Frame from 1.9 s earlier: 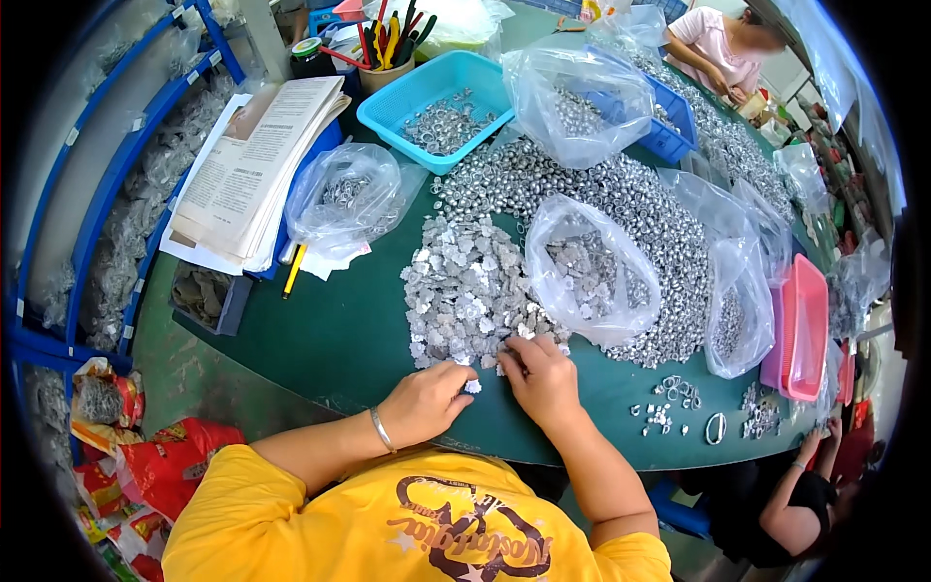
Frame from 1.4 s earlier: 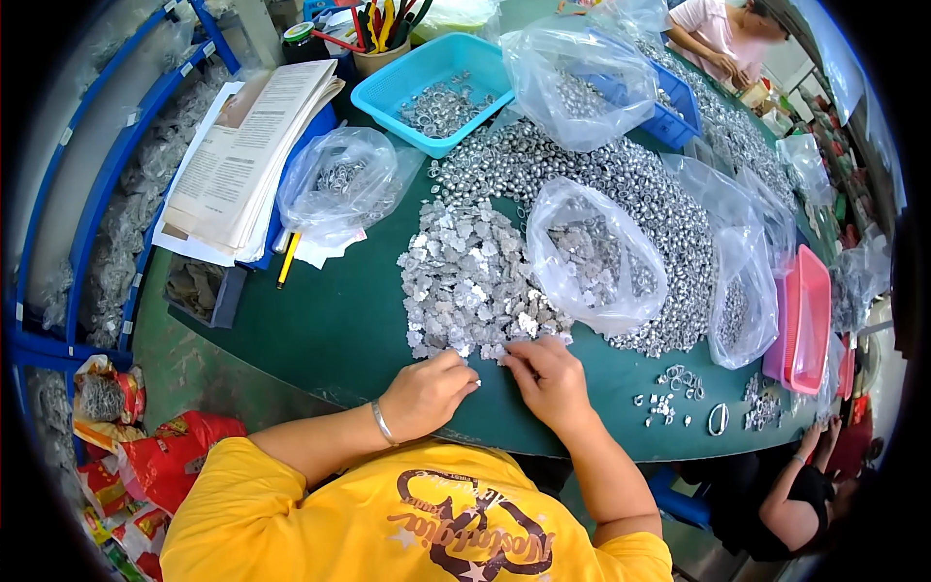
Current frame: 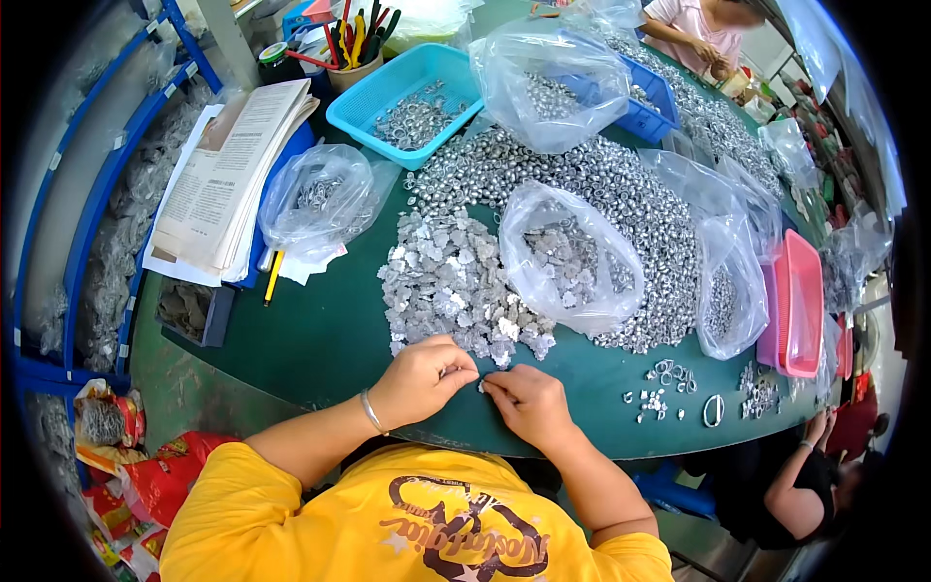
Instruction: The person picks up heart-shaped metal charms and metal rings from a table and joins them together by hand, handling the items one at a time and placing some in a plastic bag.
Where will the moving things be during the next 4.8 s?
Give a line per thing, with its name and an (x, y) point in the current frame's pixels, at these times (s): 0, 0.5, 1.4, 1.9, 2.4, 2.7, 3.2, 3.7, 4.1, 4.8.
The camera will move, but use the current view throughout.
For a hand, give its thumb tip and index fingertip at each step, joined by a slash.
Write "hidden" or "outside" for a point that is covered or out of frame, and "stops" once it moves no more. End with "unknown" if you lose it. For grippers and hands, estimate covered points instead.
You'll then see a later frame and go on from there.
handful of heart-shaped metal charms: hidden (470, 373) (469, 397) (461, 390) (435, 392) (455, 388) (481, 383) (488, 382) (427, 372) (455, 388)
small bunch of heart-shaped metal charms: hidden hidden (544, 398) (541, 401) (539, 403) (537, 404) (545, 397) (554, 390) (561, 385) (544, 376)
left hand: (468, 374)/(466, 370) (466, 382)/(460, 381) (464, 403)/(463, 400) (446, 391)/(457, 385) (441, 376)/(458, 374) (486, 369)/(489, 359) (478, 381)/(478, 379) (484, 387)/(479, 384) (439, 350)/(455, 350) (469, 387)/(466, 385)
right hand: (489, 386)/(492, 382) (499, 355)/(504, 344) (511, 391)/(511, 391) (502, 382)/(504, 378) (497, 399)/(501, 393) (514, 400)/(517, 395) (519, 379)/(519, 370) (518, 379)/(520, 372) (555, 360)/(548, 358) (511, 378)/(513, 372)

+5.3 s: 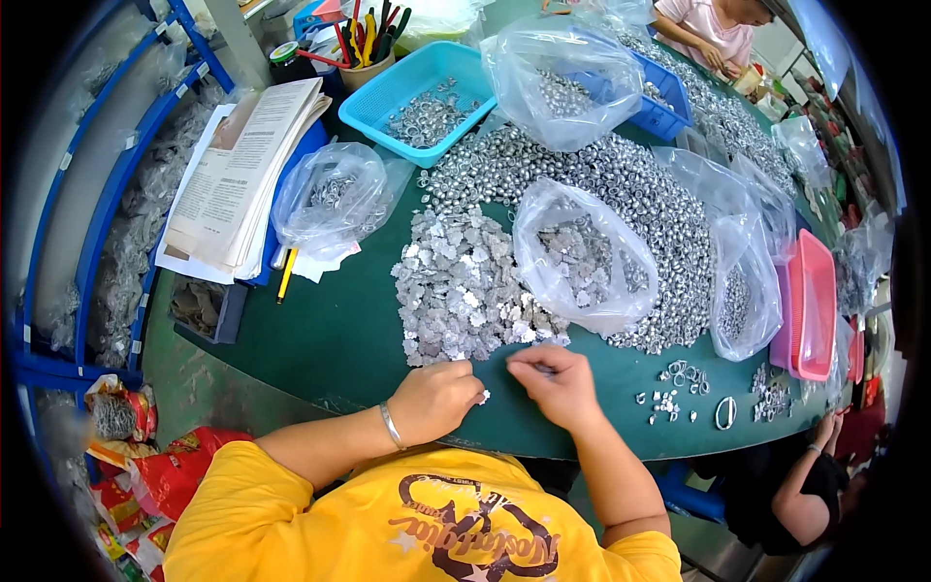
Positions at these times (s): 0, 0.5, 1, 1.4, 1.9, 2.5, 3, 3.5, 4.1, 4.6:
handful of heart-shaped metal charms: (483, 396) (407, 387) (499, 385) (506, 377) (596, 248) hidden hidden hidden hidden hidden
left hand: (482, 400)/(477, 396) (407, 362)/(417, 372) (451, 339)/(462, 340) (499, 363)/(512, 337) (400, 320)/(400, 307) (457, 411)/(456, 373) (469, 381)/(472, 377) (464, 390)/(465, 380) (459, 378)/(463, 371) (463, 379)/(465, 377)
right hand: (511, 366)/(510, 361) (515, 365)/(513, 358) (506, 357)/(482, 361) (506, 329)/(481, 325) (577, 251)/(587, 230) (474, 407)/(463, 386) (518, 425)/(506, 408) (518, 379)/(520, 371) (570, 398)/(572, 392) (529, 399)/(530, 390)

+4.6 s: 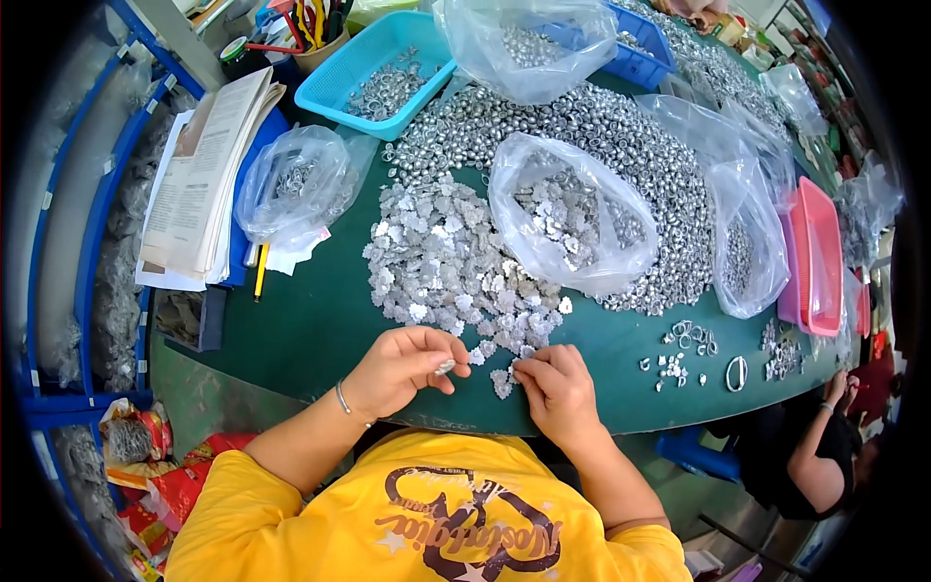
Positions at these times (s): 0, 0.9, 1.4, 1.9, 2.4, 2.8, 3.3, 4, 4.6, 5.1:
shiny heart-shaped metal charm: hidden hidden hidden hidden (497, 362) (495, 363) (499, 373) (506, 378) (488, 320) (443, 176)
left hand: (448, 359)/(450, 357) (468, 364)/(470, 358) (474, 376)/(474, 370) (462, 359)/(468, 352) (482, 354)/(499, 349) (482, 354)/(506, 351) (488, 380)/(500, 356) (497, 384)/(507, 363) (472, 315)/(491, 306) (416, 196)/(432, 169)
right hand: (524, 373)/(524, 364) (557, 364)/(555, 355) (579, 233)/(577, 226) (569, 235)/(566, 229) (507, 363)/(507, 349) (511, 368)/(510, 358) (510, 372)/(514, 361) (504, 385)/(514, 377) (512, 374)/(516, 366) (520, 370)/(523, 362)

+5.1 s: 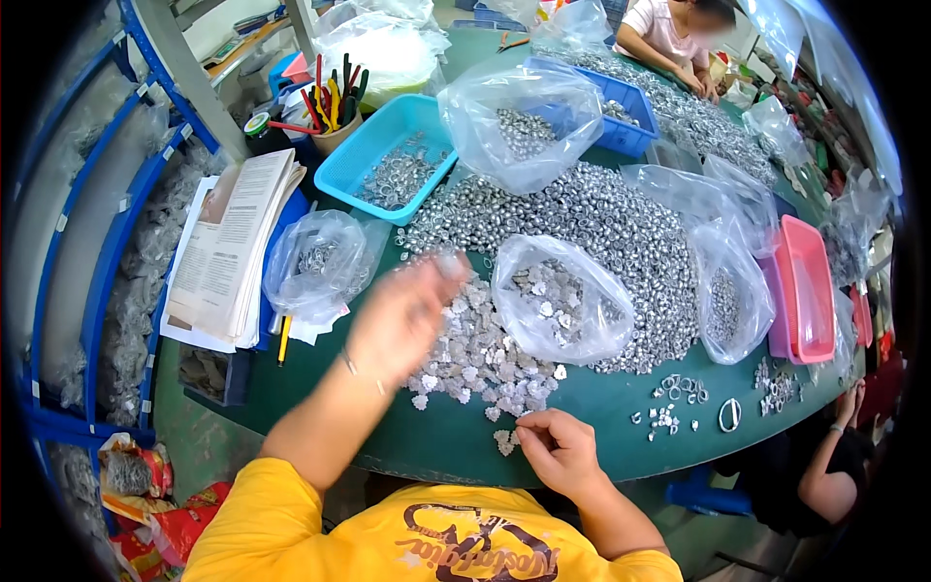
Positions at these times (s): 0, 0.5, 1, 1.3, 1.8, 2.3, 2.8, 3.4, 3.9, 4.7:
left hand: (425, 282)/(438, 257) (484, 375)/(492, 372) (482, 437)/(487, 424) (475, 418)/(481, 410) (474, 429)/(479, 418) (473, 416)/(473, 411) (483, 431)/(484, 429) (498, 447)/(500, 434) (480, 422)/(479, 419) (475, 420)/(488, 421)
right hand: (520, 430)/(521, 423) (542, 429)/(543, 420) (531, 435)/(530, 422) (534, 436)/(532, 427) (548, 440)/(546, 434) (537, 434)/(536, 430) (559, 435)/(558, 429) (521, 444)/(518, 432) (540, 431)/(540, 424) (511, 453)/(515, 446)

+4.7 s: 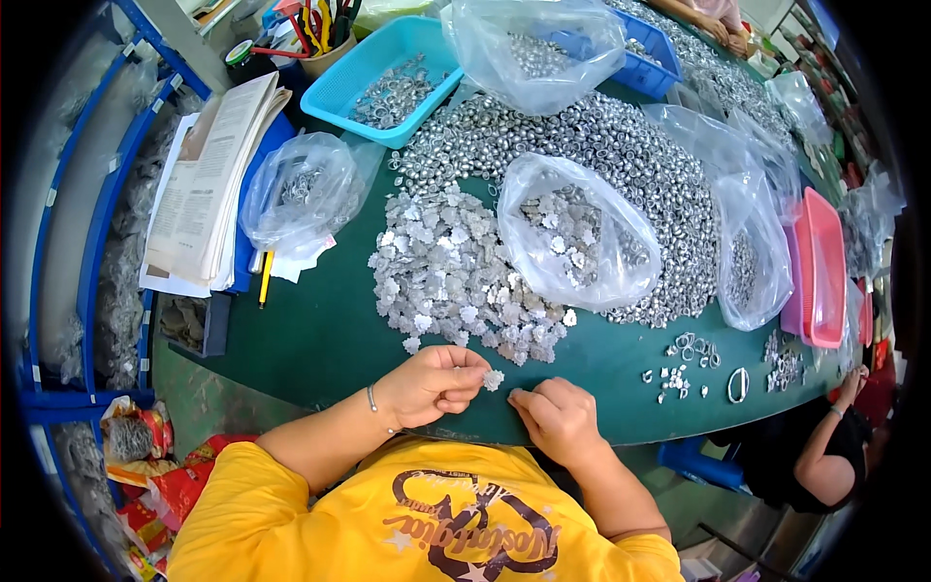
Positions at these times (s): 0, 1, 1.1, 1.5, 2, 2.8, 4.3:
left hand: (474, 368)/(488, 369) (488, 348)/(487, 338) (488, 349)/(487, 339) (463, 359)/(461, 351) (471, 386)/(472, 372) (426, 353)/(429, 356) (381, 345)/(384, 339)
right hand: (512, 406)/(516, 399) (512, 342)/(518, 333) (513, 340)/(518, 332) (527, 368)/(527, 362) (510, 377)/(510, 370) (519, 357)/(521, 353) (486, 318)/(483, 319)

